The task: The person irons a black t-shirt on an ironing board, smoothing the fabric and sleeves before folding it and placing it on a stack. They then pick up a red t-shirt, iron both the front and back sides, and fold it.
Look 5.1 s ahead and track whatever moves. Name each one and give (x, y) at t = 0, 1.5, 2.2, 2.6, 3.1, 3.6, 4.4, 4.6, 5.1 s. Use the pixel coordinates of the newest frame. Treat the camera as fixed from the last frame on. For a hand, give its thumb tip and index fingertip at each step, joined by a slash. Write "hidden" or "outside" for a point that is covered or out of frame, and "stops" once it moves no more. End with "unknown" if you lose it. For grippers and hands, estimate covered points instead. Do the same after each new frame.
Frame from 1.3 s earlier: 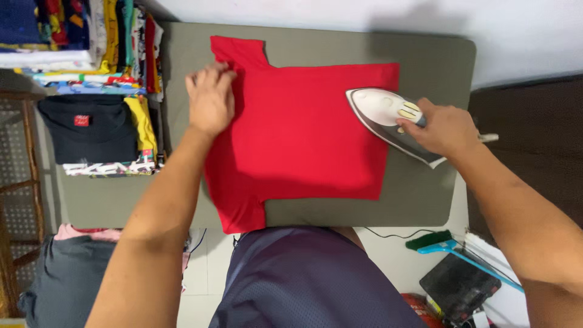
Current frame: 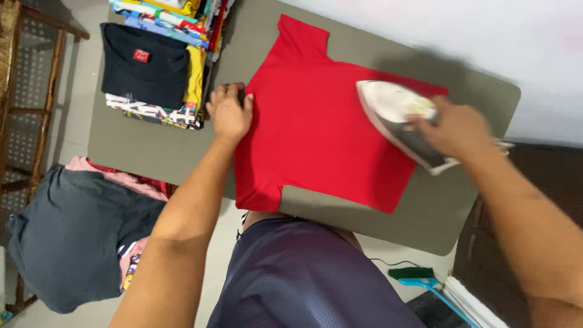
red t-shirt: (323, 126) (323, 126) (323, 126) (323, 126) (323, 126) (331, 139) (320, 176) stops
white and grey clothes iron: (407, 123) (352, 149) (526, 156) (508, 169) (497, 187) (497, 187) (497, 187) (497, 187) (500, 135)
left hand: (249, 96)/(241, 89) (243, 95)/(238, 93) (294, 170)/(286, 139) (293, 170)/(285, 139) (269, 136)/(256, 115) (253, 87)/(243, 88) (247, 157)/(239, 145) (294, 151)/(291, 124) (288, 154)/(283, 127)
right hand: (411, 118)/(433, 106) (359, 146)/(383, 137) (510, 162)/(529, 155) (472, 184)/(494, 182) (407, 186)/(423, 187) (395, 175)/(403, 174) (411, 234)/(431, 230) (447, 218)/(482, 215) (478, 170)/(499, 162)

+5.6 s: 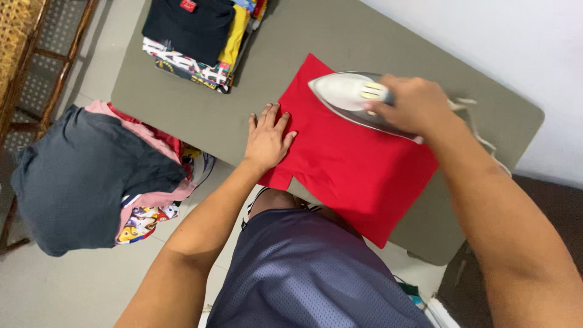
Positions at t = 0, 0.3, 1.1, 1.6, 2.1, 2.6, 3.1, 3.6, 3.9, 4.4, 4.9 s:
white and grey clothes iron: (364, 102) (317, 82) (310, 70) (367, 75) (328, 54) (315, 61) (411, 69) (543, 111) (531, 142) (506, 169) (515, 164)
left hand: (294, 134)/(286, 113) (291, 131)/(282, 114) (292, 132)/(282, 112) (291, 130)/(282, 112) (339, 143)/(342, 121) (290, 137)/(288, 118) (289, 136)/(288, 117) (283, 133)/(281, 113) (283, 131)/(277, 115) (279, 101)/(272, 88) (297, 81)/(293, 80)
right hand: (365, 107)/(382, 88) (311, 86)/(323, 66) (305, 75)/(318, 52) (365, 71)/(390, 61) (328, 59)/(348, 42) (311, 65)/(328, 46) (423, 68)/(442, 66) (539, 132)/(549, 131) (515, 170)/(531, 168) (460, 188)/(488, 187) (412, 158)/(422, 156)

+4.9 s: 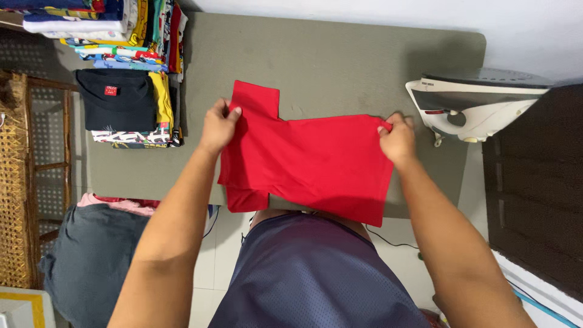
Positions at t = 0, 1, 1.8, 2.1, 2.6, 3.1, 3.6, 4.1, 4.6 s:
red t-shirt: (305, 162) (313, 114) (311, 115) (315, 113) (312, 111) (309, 113) stops
left hand: (239, 110)/(236, 110) (233, 160)/(221, 157) (244, 176)/(228, 178) (227, 163)/(218, 167) (230, 128)/(217, 128) (234, 84)/(223, 77) (230, 96)/(217, 88) (232, 161)/(225, 165) (222, 177)/(224, 164)
right hand: (382, 127)/(390, 121) (378, 171)/(391, 170) (379, 173)/(393, 161) (384, 170)/(400, 157) (381, 170)/(397, 159) (379, 171)/(395, 158) (379, 172)/(395, 159) (381, 170)/(395, 156) (383, 171)/(399, 154)

